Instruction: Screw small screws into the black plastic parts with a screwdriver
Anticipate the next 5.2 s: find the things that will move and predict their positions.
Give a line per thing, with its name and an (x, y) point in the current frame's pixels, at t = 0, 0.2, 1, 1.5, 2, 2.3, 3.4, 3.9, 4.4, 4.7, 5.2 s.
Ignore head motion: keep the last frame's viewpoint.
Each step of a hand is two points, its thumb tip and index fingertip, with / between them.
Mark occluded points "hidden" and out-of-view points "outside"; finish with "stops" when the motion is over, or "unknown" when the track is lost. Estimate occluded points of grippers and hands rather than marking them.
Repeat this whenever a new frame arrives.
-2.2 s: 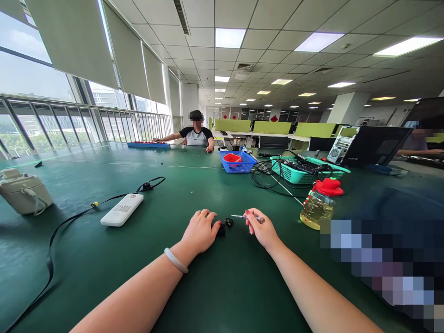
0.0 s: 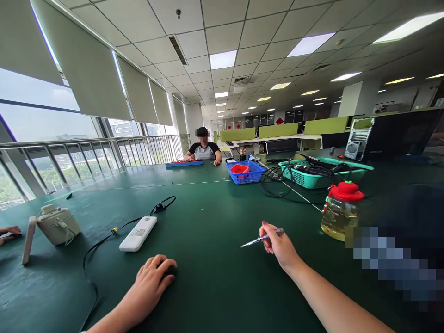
black plastic part: (170, 271) (142, 264) (129, 266) stops
left hand: (171, 272)/(176, 268) (146, 264)/(152, 260) (131, 253)/(132, 246) (132, 260)/(137, 250) (130, 262)/(141, 250) (128, 262)/(141, 250) (130, 263)/(136, 252) (127, 262)/(136, 251) (128, 262)/(137, 251) (127, 261)/(136, 250) (123, 254)/(129, 246)

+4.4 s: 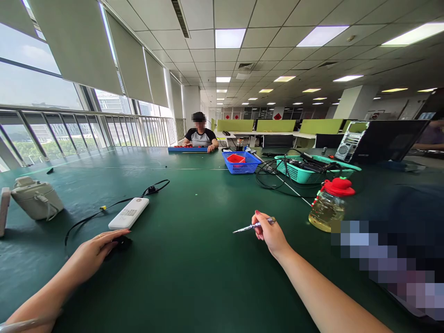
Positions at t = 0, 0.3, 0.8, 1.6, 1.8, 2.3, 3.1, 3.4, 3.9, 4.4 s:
left hand: (117, 241)/(126, 231) (116, 240)/(126, 230) (112, 233)/(118, 226) (117, 240)/(125, 231) (119, 242)/(126, 232) (122, 247)/(120, 227) (118, 240)/(121, 222) (117, 243)/(128, 227) (114, 243)/(129, 227) (120, 244)/(131, 230)

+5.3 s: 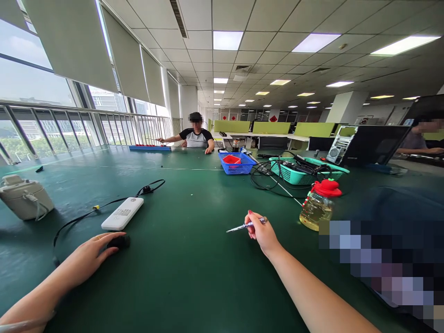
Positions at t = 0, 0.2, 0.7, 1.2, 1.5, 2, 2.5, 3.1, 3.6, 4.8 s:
silver screwdriver: (247, 225) (249, 219) (252, 212) (241, 242) (244, 236) (240, 237) (236, 243) (237, 243) (232, 250) (242, 233)
black plastic part: (119, 242) (140, 239) (227, 227) (223, 227) stops
left hand: (119, 242)/(126, 232) (142, 243)/(148, 231) (226, 230)/(231, 225) (224, 232)/(226, 221) stops
right hand: (247, 210)/(246, 225) (247, 211)/(246, 221) (248, 212)/(246, 211) (233, 235)/(236, 245) (236, 228)/(239, 241) (232, 232)/(236, 241) (227, 239)/(233, 248) (228, 238)/(234, 247) (222, 254)/(230, 254) (233, 227)/(238, 239)

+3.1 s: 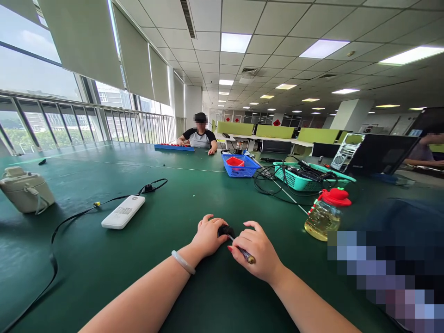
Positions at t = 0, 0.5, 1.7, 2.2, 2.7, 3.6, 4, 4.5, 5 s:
silver screwdriver: (241, 250) (236, 257) (246, 239) (246, 240) (246, 239) (245, 239) (248, 235) (249, 229) (254, 227)
right hand: (232, 244)/(238, 254) (224, 261)/(233, 261) (237, 233)/(242, 246) (237, 233)/(241, 245) (237, 234)/(241, 247) (236, 233)/(240, 246) (241, 227)/(242, 240) (240, 225)/(242, 231) (254, 217)/(247, 228)

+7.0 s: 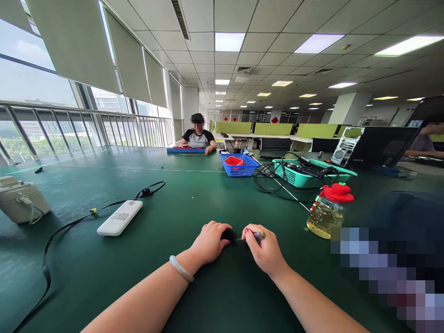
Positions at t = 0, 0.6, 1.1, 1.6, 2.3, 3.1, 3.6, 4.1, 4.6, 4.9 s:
silver screwdriver: (252, 237) (247, 235) (257, 226) (279, 227) (272, 226) (251, 232) (259, 229) (262, 234) (259, 233) (257, 233)
black plastic part: (228, 236) (227, 235) (228, 235) (227, 235) (227, 235) (230, 247) (232, 248) (240, 261) (132, 256) (120, 251)
small black plastic part with metal contacts: (249, 241) (249, 241) (249, 241) (249, 241) (249, 241) (237, 250) (239, 251) hidden hidden hidden
left hand: (227, 242)/(232, 230) (229, 241)/(231, 228) (221, 227)/(233, 216) (212, 229)/(220, 224) (216, 229)/(220, 224) (241, 261)/(243, 238) (238, 256)/(244, 245) (247, 271)/(247, 263) (138, 258)/(142, 253) (115, 238)/(120, 237)
right hand: (247, 228)/(246, 243) (241, 228)/(238, 239) (259, 217)/(250, 227) (282, 208)/(277, 224) (274, 209)/(269, 225) (250, 219)/(245, 232) (263, 211)/(259, 224) (261, 215)/(260, 225) (259, 214)/(258, 226) (254, 213)/(255, 224)

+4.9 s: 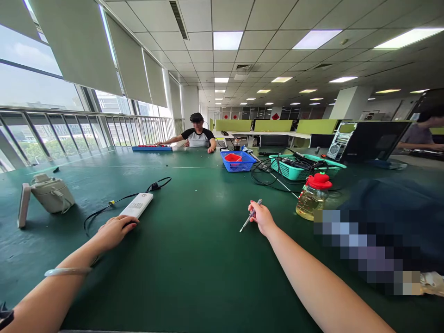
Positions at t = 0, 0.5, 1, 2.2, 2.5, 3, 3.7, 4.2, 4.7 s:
silver screwdriver: (251, 216) (252, 213) (252, 212) (251, 211) (251, 213) (251, 213) (247, 208) (247, 209) (238, 222)
black plastic part: (139, 233) (123, 227) (125, 228) (129, 224) (130, 225) (133, 225) (160, 221) (225, 217) (224, 218)
left hand: (134, 222)/(137, 223) (117, 216)/(122, 215) (123, 219)/(125, 218) (126, 225)/(134, 212) (128, 227)/(137, 214) (130, 229)/(140, 216) (161, 226)/(166, 217) (224, 220)/(230, 212) (225, 221)/(226, 213)
right hand: (248, 200)/(250, 209) (251, 197)/(252, 207) (252, 196)/(253, 207) (252, 197)/(252, 207) (252, 197)/(252, 207) (252, 197)/(252, 207) (248, 199)/(247, 205) (247, 200)/(243, 208) (230, 218)/(232, 226)

